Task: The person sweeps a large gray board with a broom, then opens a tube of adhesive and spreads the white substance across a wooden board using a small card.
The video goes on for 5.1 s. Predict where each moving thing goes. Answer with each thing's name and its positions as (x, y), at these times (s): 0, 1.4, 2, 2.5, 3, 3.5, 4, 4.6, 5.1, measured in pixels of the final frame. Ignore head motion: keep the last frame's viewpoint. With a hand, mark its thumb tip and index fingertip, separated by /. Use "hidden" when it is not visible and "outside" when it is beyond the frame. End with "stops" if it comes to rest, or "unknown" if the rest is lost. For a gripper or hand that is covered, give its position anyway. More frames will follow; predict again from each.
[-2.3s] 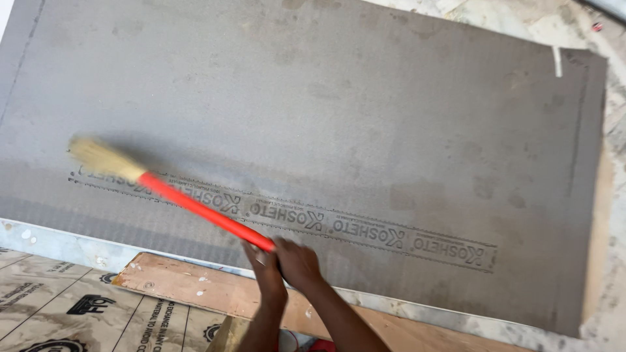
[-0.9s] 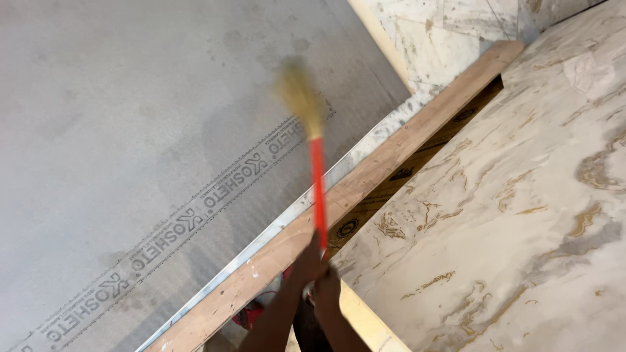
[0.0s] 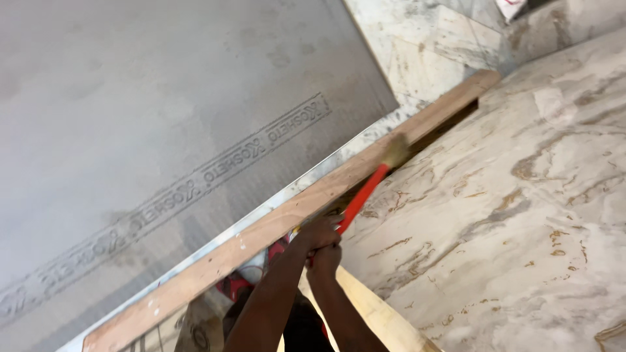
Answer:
grass broom with red handle: (366, 192) (188, 250) (90, 321) (163, 246) (15, 342) (125, 70) outside outside outside
small white card with blue logo: hidden hidden (224, 344) (220, 322) (217, 228) (216, 153) hidden hidden hidden
left hand: (337, 244)/(339, 217) (234, 297)/(216, 274) (190, 323)/(167, 310) (212, 306)/(201, 272) (146, 280)/(126, 295) (215, 113)/(205, 103) (159, 9)/(151, 11) outside outside
right hand: (324, 239)/(320, 244) (238, 312)/(236, 322) (198, 319)/(214, 329) (206, 318)/(210, 331) (147, 310)/(148, 312) (202, 123)/(203, 131) (153, 12)/outside outside outside

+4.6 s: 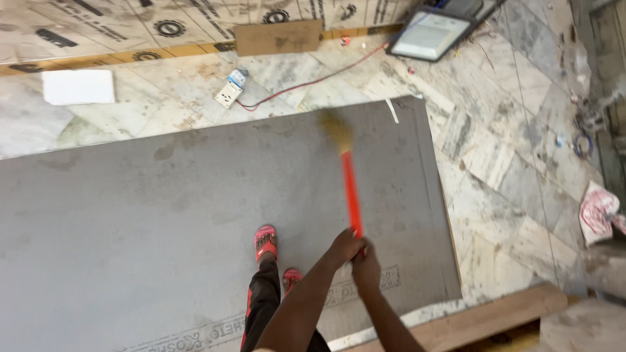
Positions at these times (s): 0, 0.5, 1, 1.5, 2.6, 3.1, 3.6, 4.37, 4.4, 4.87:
grass broom with red handle: (349, 178) (298, 184) (464, 194) (363, 218) (420, 187) (367, 264) (215, 205) outside outside (33, 199)
small white card with blue logo: hidden hidden (414, 226) hidden hidden (312, 324) (227, 304) (100, 136) (99, 130) (50, 89)
left hand: (362, 242)/(357, 235) (349, 255)/(329, 237) (421, 230)/(413, 217) (377, 314)/(368, 291) (401, 285)/(401, 262) (344, 311)/(345, 297) (226, 267)/(229, 253) (50, 118)/(65, 113) (47, 116)/(62, 112) (23, 121)/(29, 114)
right hand: (356, 252)/(363, 239) (354, 257)/(354, 243) (429, 227)/(440, 227) (380, 312)/(382, 301) (398, 286)/(401, 278) (323, 308)/(336, 309) (223, 279)/(234, 272) (59, 94)/(51, 101) (51, 90)/(41, 98) outside

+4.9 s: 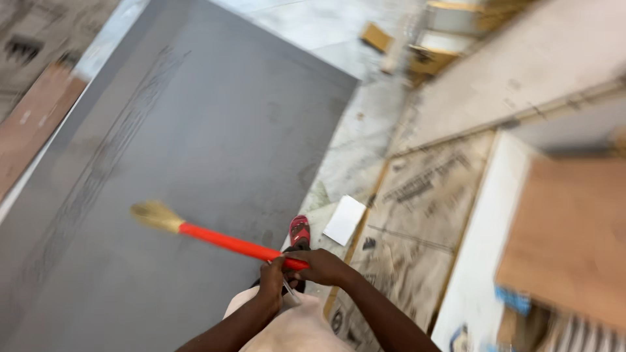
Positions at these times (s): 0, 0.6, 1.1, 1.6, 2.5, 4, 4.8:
grass broom with red handle: (220, 240) (350, 171) (206, 264) (298, 159) (365, 125) (318, 97) (155, 157)
small white card with blue logo: (289, 287) (374, 240) (321, 281) hidden hidden hidden hidden
left hand: (282, 255)/(287, 257) (382, 212)/(378, 215) (278, 256)/(281, 253) (339, 194)/(335, 199) (375, 167)/(370, 173) (325, 168)/(319, 161) (232, 162)/(224, 165)
right hand: (300, 278)/(287, 257) (378, 225)/(379, 219) (286, 261)/(278, 256) (345, 206)/(343, 199) (356, 156)/(356, 155) (328, 181)/(327, 177) (233, 165)/(236, 165)

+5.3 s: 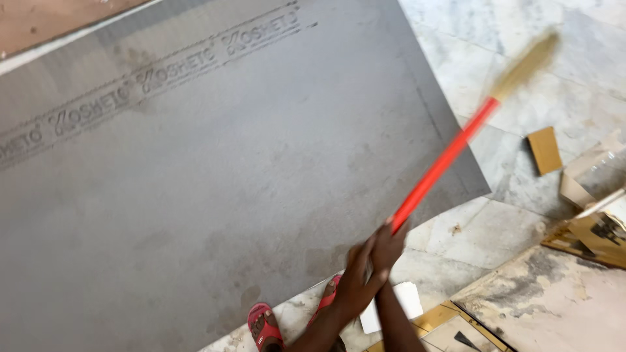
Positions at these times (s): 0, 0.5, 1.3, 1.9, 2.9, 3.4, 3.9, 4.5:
grass broom with red handle: (464, 140) (247, 148) (424, 253) (587, 297) (588, 42) outside outside outside
small white card with blue logo: hidden (338, 296) hidden hidden hidden hidden hidden outside
left hand: (384, 274)/(371, 237) (341, 257)/(316, 231) outside outside outside outside outside outside
right hand: (390, 218)/(395, 215) (316, 226)/(317, 215) outside outside outside outside outside outside

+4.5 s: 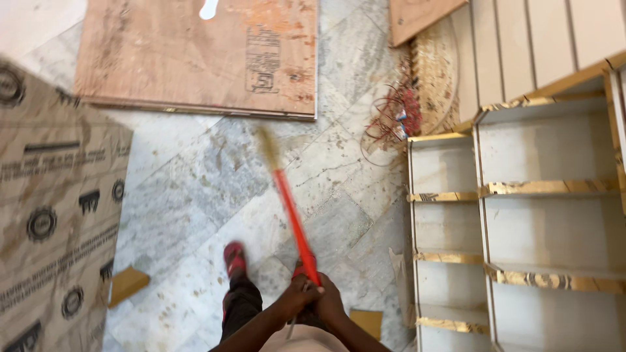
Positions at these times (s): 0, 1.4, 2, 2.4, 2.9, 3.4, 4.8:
grass broom with red handle: (291, 210) (423, 298) outside stops
small white card with blue logo: (291, 326) (331, 287) (406, 339) outside (460, 241) (476, 182) (556, 79)
left hand: (321, 288)/(317, 285) (331, 273)/(334, 270) (395, 346)/(392, 328) outside (486, 204)/(481, 202) (496, 147)/(484, 146) (558, 45)/(551, 51)
right hand: (310, 280)/(305, 276) (395, 347)/(407, 342) outside outside (476, 240)/(483, 238) (516, 167)/(496, 177) (555, 78)/(566, 78)

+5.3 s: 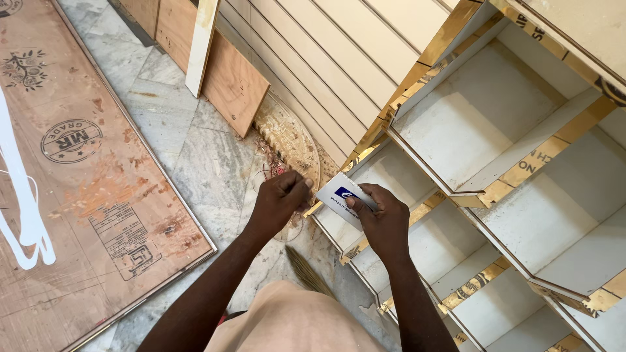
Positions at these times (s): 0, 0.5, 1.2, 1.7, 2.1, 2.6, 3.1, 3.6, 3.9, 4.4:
small white card with blue logo: (347, 200) (348, 201) (352, 212) (345, 210) (347, 212) (325, 196) (320, 206) (293, 205) (296, 202) (291, 189)
left hand: (311, 179)/(306, 193) (318, 192)/(316, 193) (342, 211)/(333, 212) (333, 205)/(326, 206) (333, 210)/(326, 210) (311, 188)/(307, 189) (314, 195)/(303, 194) (293, 183)/(288, 184) (299, 179)/(291, 180) (302, 165)/(294, 177)
right hand: (347, 198)/(357, 187) (348, 200)/(357, 192) (363, 193)/(364, 202) (350, 194)/(356, 193) (361, 180)/(359, 180) (351, 197)/(350, 195) (329, 190)/(338, 191) (344, 190)/(338, 181) (319, 191)/(319, 190) (316, 174)/(313, 176)

